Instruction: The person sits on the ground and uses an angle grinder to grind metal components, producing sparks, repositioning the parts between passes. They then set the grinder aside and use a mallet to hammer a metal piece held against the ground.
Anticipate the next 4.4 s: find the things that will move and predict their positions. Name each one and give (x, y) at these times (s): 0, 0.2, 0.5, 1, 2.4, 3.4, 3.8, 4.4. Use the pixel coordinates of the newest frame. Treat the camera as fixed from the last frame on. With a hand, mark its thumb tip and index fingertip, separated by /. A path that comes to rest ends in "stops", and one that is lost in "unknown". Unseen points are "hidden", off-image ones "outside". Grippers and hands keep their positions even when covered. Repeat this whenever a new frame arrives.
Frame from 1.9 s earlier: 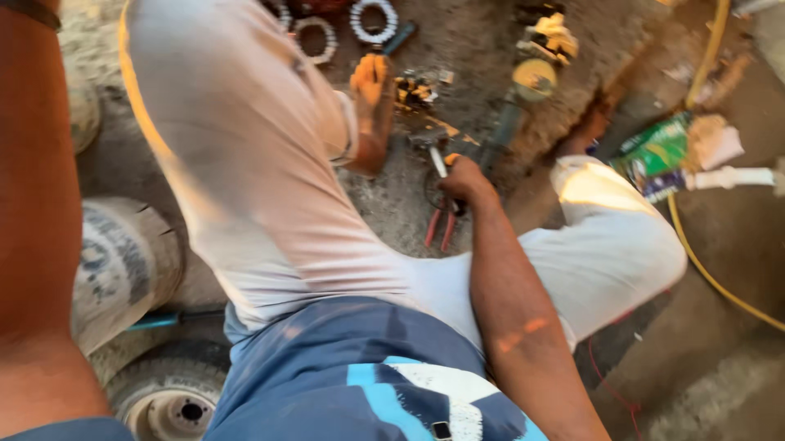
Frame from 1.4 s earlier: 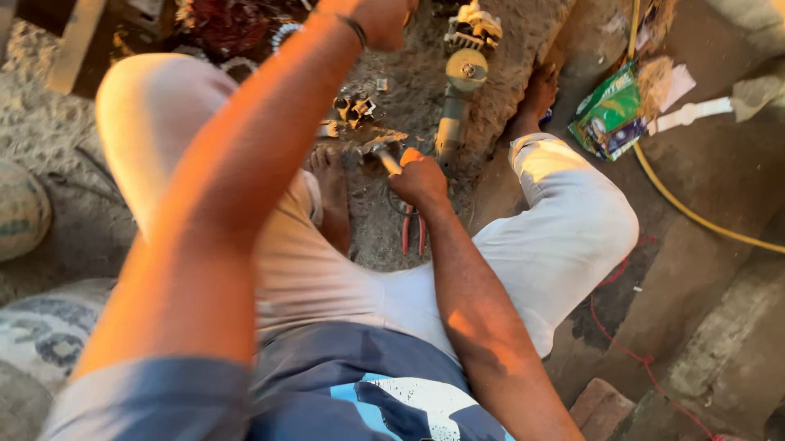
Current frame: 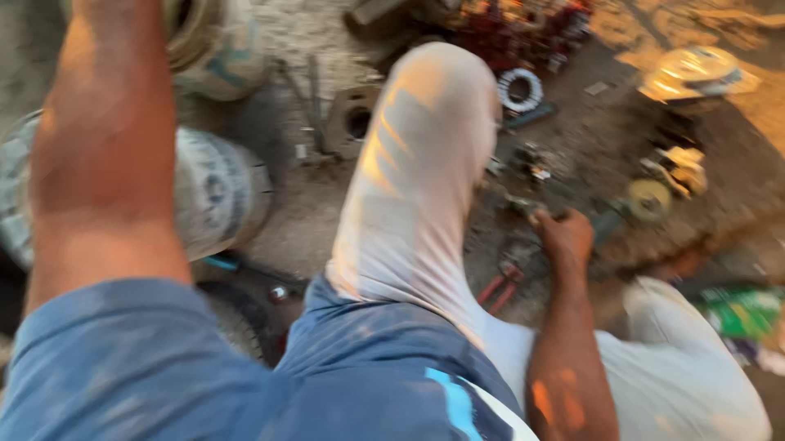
metal hammer: (532, 214) (533, 214) (525, 219) (525, 218) (499, 234) stops
right hand: (540, 210)/(553, 219) (536, 209)/(549, 218) (526, 219)/(539, 227) (524, 225)/(533, 230) (514, 195)/(538, 198) (513, 197)/(535, 158) (516, 177)/(554, 167) (552, 175)/(579, 183)

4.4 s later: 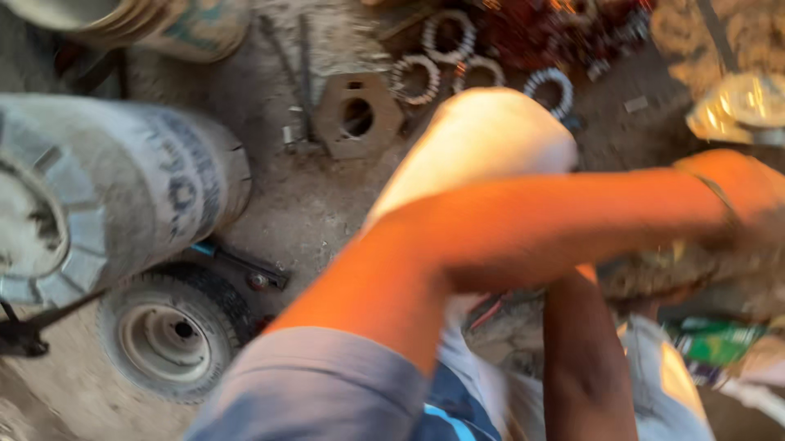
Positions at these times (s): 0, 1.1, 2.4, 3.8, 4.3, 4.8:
steel chisel punch: hidden hidden hidden hidden (596, 170) (570, 185)
right hand: (563, 189)/(590, 199) (563, 255)/(582, 257) (537, 315)/(552, 299) (482, 272)/(493, 268) (473, 264)/(484, 265) (465, 252)/(482, 253)

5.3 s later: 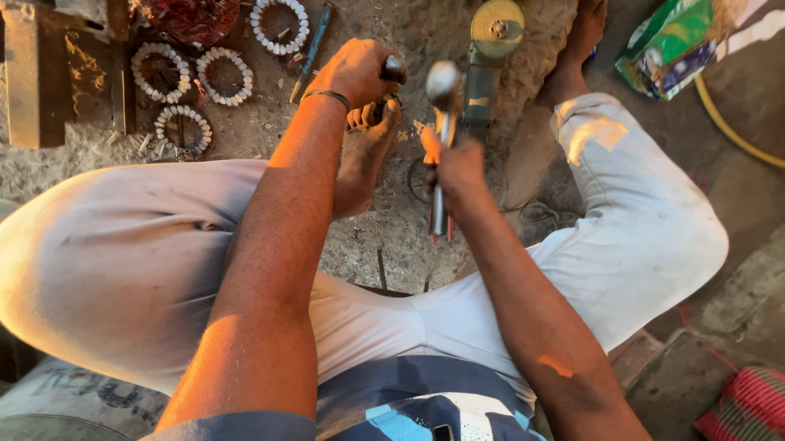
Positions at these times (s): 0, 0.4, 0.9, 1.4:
metal hammer: (444, 120) (421, 87) (452, 72) (505, 96)
steel chisel punch: (392, 70) (385, 74) (389, 70) (393, 33)
left hand: (395, 87)/(399, 74) (393, 88)/(391, 78) (390, 84)/(391, 71) (400, 44)/(391, 36)
right hand: (426, 130)/(434, 141) (410, 95)/(413, 117) (429, 98)/(425, 108) (477, 126)/(481, 144)

